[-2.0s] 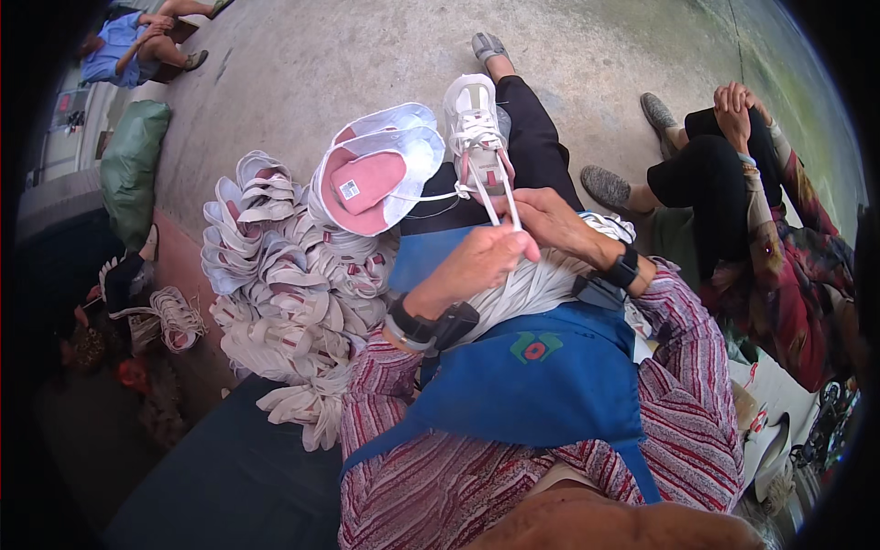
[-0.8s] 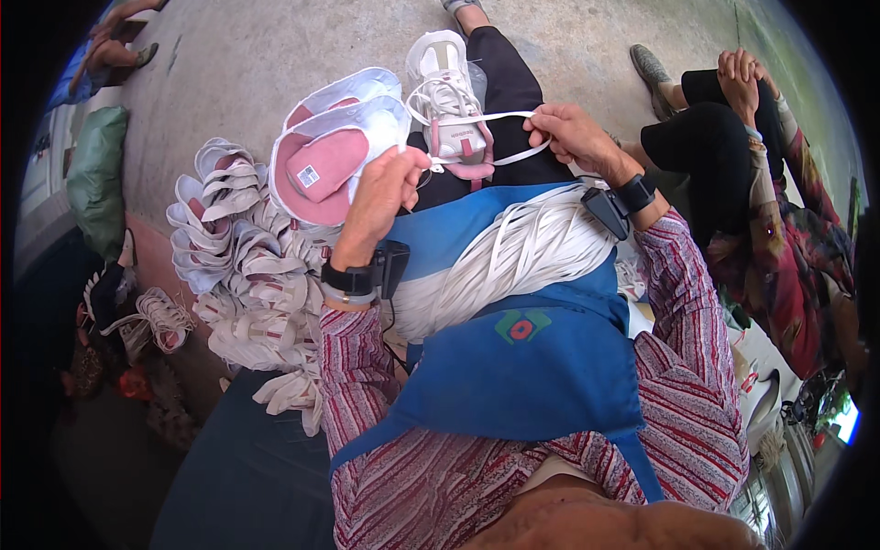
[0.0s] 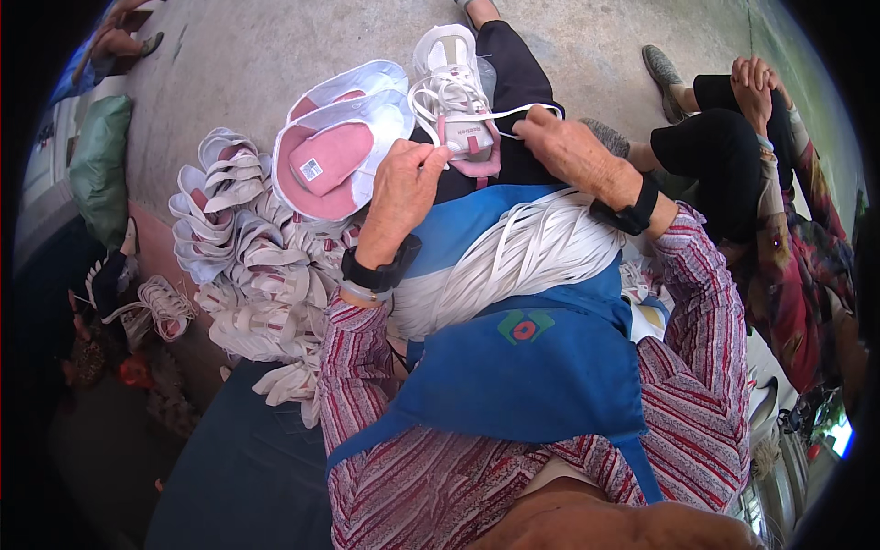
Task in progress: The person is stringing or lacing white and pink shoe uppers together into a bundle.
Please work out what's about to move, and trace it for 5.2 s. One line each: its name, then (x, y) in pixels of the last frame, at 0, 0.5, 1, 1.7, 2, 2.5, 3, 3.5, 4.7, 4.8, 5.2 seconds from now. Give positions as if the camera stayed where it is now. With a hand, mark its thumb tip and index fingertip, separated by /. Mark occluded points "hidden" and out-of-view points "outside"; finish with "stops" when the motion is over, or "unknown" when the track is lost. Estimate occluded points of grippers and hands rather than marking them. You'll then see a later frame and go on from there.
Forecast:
white and pink laced shoe upper: (457, 99) (458, 102) (458, 105) (456, 100) (457, 96) (462, 99) (459, 98) (456, 80) (460, 104) (463, 101) (472, 108)
white shoelace: (488, 115) (465, 117) (471, 109) (460, 113) (463, 110) (473, 108) (433, 105) (437, 116) (427, 161) stops
left hand: (443, 148)/(440, 148) (423, 136)/(431, 148) (423, 139)/(432, 147) (434, 136)/(430, 130) (435, 128)/(429, 123) (448, 115)/(434, 110) (447, 119)/(430, 113) (441, 120)/(435, 113) (411, 159)/(402, 144) (396, 152)/(385, 139) (304, 177)/(292, 167)
right hand: (538, 141)/(533, 131) (507, 115)/(509, 110) (509, 117)/(509, 112) (510, 112)/(511, 104) (504, 135)/(518, 126) (510, 124)/(505, 111) (467, 78)/(470, 69) (468, 130)/(470, 124) (469, 58)/(487, 56) (472, 56)/(492, 56) (479, 79)/(480, 80)

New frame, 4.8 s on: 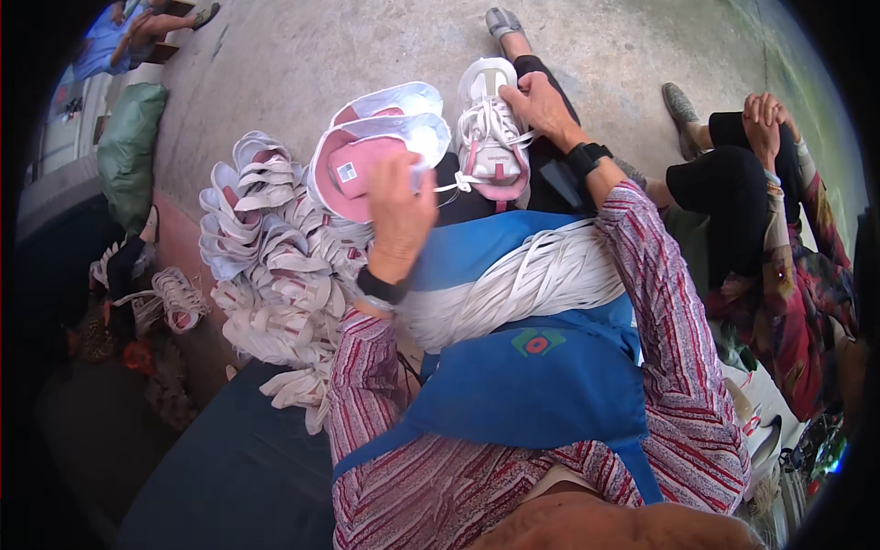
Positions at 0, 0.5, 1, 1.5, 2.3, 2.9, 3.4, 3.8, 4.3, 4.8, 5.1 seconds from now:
white and pink laced shoe upper: (492, 131) (501, 138) (431, 130) (383, 94) (416, 83) (411, 86) (377, 82) (345, 136) (377, 112) (386, 91) (348, 42)
strung bundle of white and pink shoe uppers: (374, 154) (374, 157) (357, 146) (343, 152) (368, 146) (364, 145) (353, 145) (304, 162) (334, 156) (326, 173) (284, 154)
white shoelace: (462, 181) (462, 181) (462, 181) (462, 181) (389, 92) (394, 92) (298, 95) (258, 226) (341, 300) (198, 350) (124, 407)
left hand: (429, 173)/(419, 160) (335, 189)/(324, 178) (355, 173)/(324, 168) (369, 136)/(342, 129) (430, 126)/(422, 130) (436, 120)/(430, 129) (362, 149)/(375, 157) (377, 212)/(387, 226) (406, 214)/(413, 206) (397, 182)/(347, 156) (375, 134)/(293, 115)
right hand: (503, 88)/(521, 89) (509, 111)/(509, 112) (437, 83)/(439, 83) (392, 92)/(392, 91) (470, 85)/(475, 93) (468, 94)/(471, 103) (410, 116)/(413, 124) (348, 189)/(358, 181) (375, 186)/(376, 190) (375, 150)/(374, 159) (334, 129)/(328, 134)

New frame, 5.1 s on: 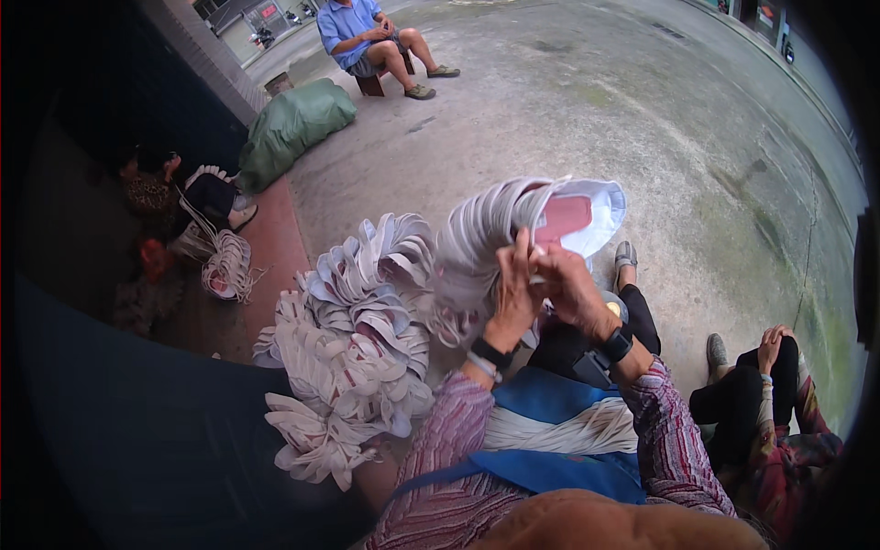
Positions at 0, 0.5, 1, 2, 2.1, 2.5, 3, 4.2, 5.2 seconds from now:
white and pink laced shoe upper: (571, 217) (546, 222) (513, 278) (521, 299) (524, 303) (536, 279) (533, 240) (550, 263) (566, 272)
strung bundle of white and pink shoe uppers: (498, 247) (527, 287) (481, 341) (503, 345) (507, 347) (505, 328) (508, 301) (520, 308) (525, 308)
white shoelace: (533, 245) (471, 278) (504, 361) (503, 361) (506, 363) (494, 298) (498, 282) (539, 262) (544, 260)
left hand: (542, 276)/(520, 232) (512, 224)/(468, 174) (485, 251)/(493, 215) (518, 344)/(509, 341) (516, 346)/(507, 344) (496, 272)/(495, 285) (500, 244)/(499, 261) (533, 278)/(527, 280) (540, 272)/(541, 283)
right hand: (540, 256)/(533, 256) (484, 222)/(471, 223) (537, 326)/(515, 302) (522, 355)/(516, 346) (525, 352)/(519, 344) (531, 312)/(532, 306) (511, 305)/(511, 269) (566, 247)/(557, 256) (586, 239)/(578, 241)

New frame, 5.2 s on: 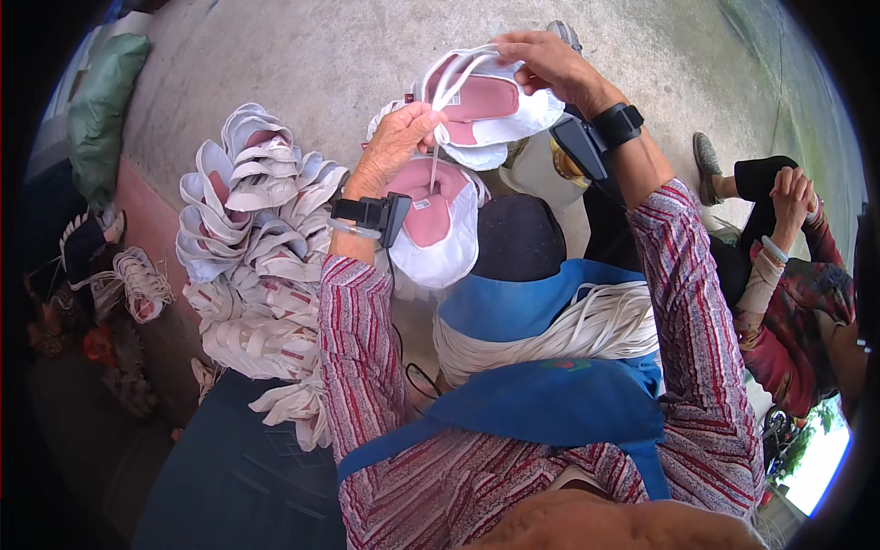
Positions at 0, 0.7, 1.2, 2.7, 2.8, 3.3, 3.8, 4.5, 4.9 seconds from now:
white and pink laced shoe upper: (484, 99) (496, 95) (495, 94) (491, 96) (492, 91) (498, 87) stops
white shoelace: (443, 99) (450, 111) (445, 110) (440, 105) (443, 104) (456, 103) (458, 117) (436, 116) (451, 103)
left hand: (443, 112)/(449, 123) (436, 114)/(445, 132) (440, 117)/(441, 138) (442, 114)/(443, 124) (445, 112)/(443, 118) (449, 119)/(449, 118) (459, 114)/(458, 116) (387, 84)/(399, 92) (424, 81)/(437, 84)
right hand: (504, 43)/(489, 46) (456, 92)/(456, 99) (454, 112)/(439, 114) (449, 137)/(439, 132) (451, 134)/(441, 132) (452, 117)/(446, 137) (474, 106)/(462, 124) (466, 123)/(463, 120) (461, 112)/(454, 117)

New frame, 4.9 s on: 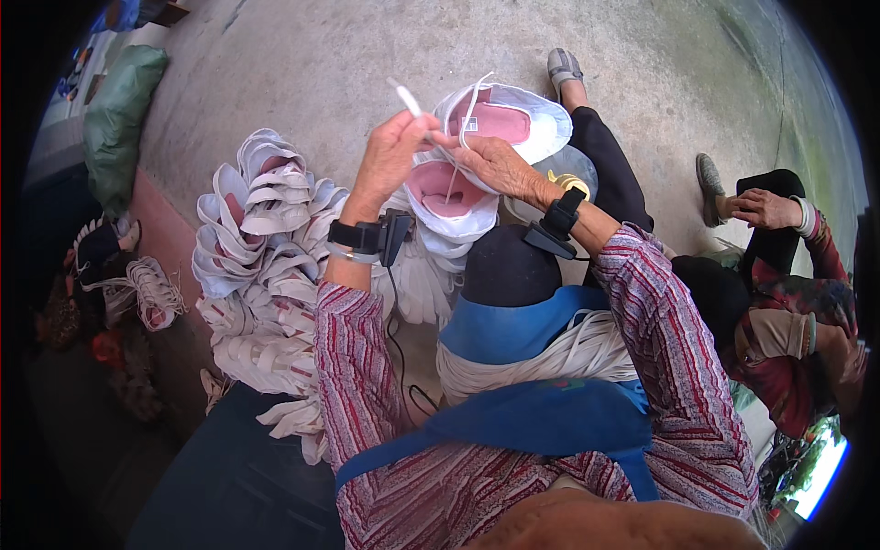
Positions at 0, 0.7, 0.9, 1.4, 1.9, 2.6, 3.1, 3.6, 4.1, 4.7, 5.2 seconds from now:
strung bundle of white and pink shoe uppers: (445, 190) (429, 197) (420, 193) (424, 191) (426, 189) (425, 190) (428, 189) (426, 188) (429, 189) stops
white shoelace: (451, 137) (475, 133) (469, 128) (458, 134) (458, 145) (456, 146) (456, 142) (457, 146) (459, 159) stops
left hand: (425, 117)/(438, 118) (466, 153)/(471, 164) (468, 157)/(469, 162) (466, 155)/(461, 161) (462, 146)/(459, 159) (457, 151)/(449, 147) (457, 153)/(450, 145) (456, 158)/(455, 150) (460, 170)/(456, 166) (450, 165)/(445, 174) (431, 176)/(430, 188)
right hand: (460, 146)/(454, 150) (480, 138)/(469, 155) (483, 133)/(470, 153) (471, 132)/(466, 118) (465, 164)/(466, 146) (467, 157)/(470, 155) (468, 160)/(473, 159) (467, 157)/(464, 154) (466, 163)/(470, 171) (459, 160)/(461, 171) (477, 146)/(481, 149)

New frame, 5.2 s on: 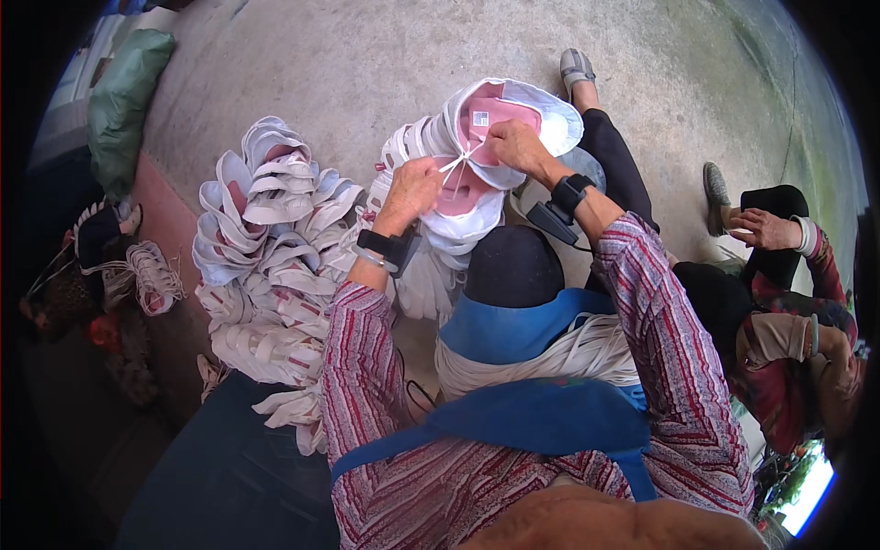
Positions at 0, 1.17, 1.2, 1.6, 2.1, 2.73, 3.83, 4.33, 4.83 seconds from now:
white and pink laced shoe upper: (513, 124) (510, 123) (511, 122) (522, 114) (535, 116) (485, 149) outside outside (584, 102)
strung bundle of white and pink shoe uppers: (440, 186) (429, 183) (428, 185) (426, 182) (451, 170) (438, 200) (295, 113) (531, 141) (527, 173)
white shoelace: (463, 157) (466, 165) (470, 163) (466, 166) (461, 169) (455, 174) (198, 41) outside (546, 75)
left hand: (438, 171)/(437, 183) (460, 177)/(453, 178) (462, 179)/(456, 179) (496, 153)/(492, 159) (504, 155)/(499, 159) (438, 187)/(440, 189) (177, 74)/(189, 76) outside (480, 8)/(481, 38)
right hand: (486, 144)/(489, 147) (489, 142)/(494, 141) (492, 144)/(498, 142) (508, 138)/(515, 145) (512, 143)/(516, 150) (619, 173)/(613, 174) (559, 242)/(554, 232) (495, 271)/(565, 189) (462, 232)/(469, 155)

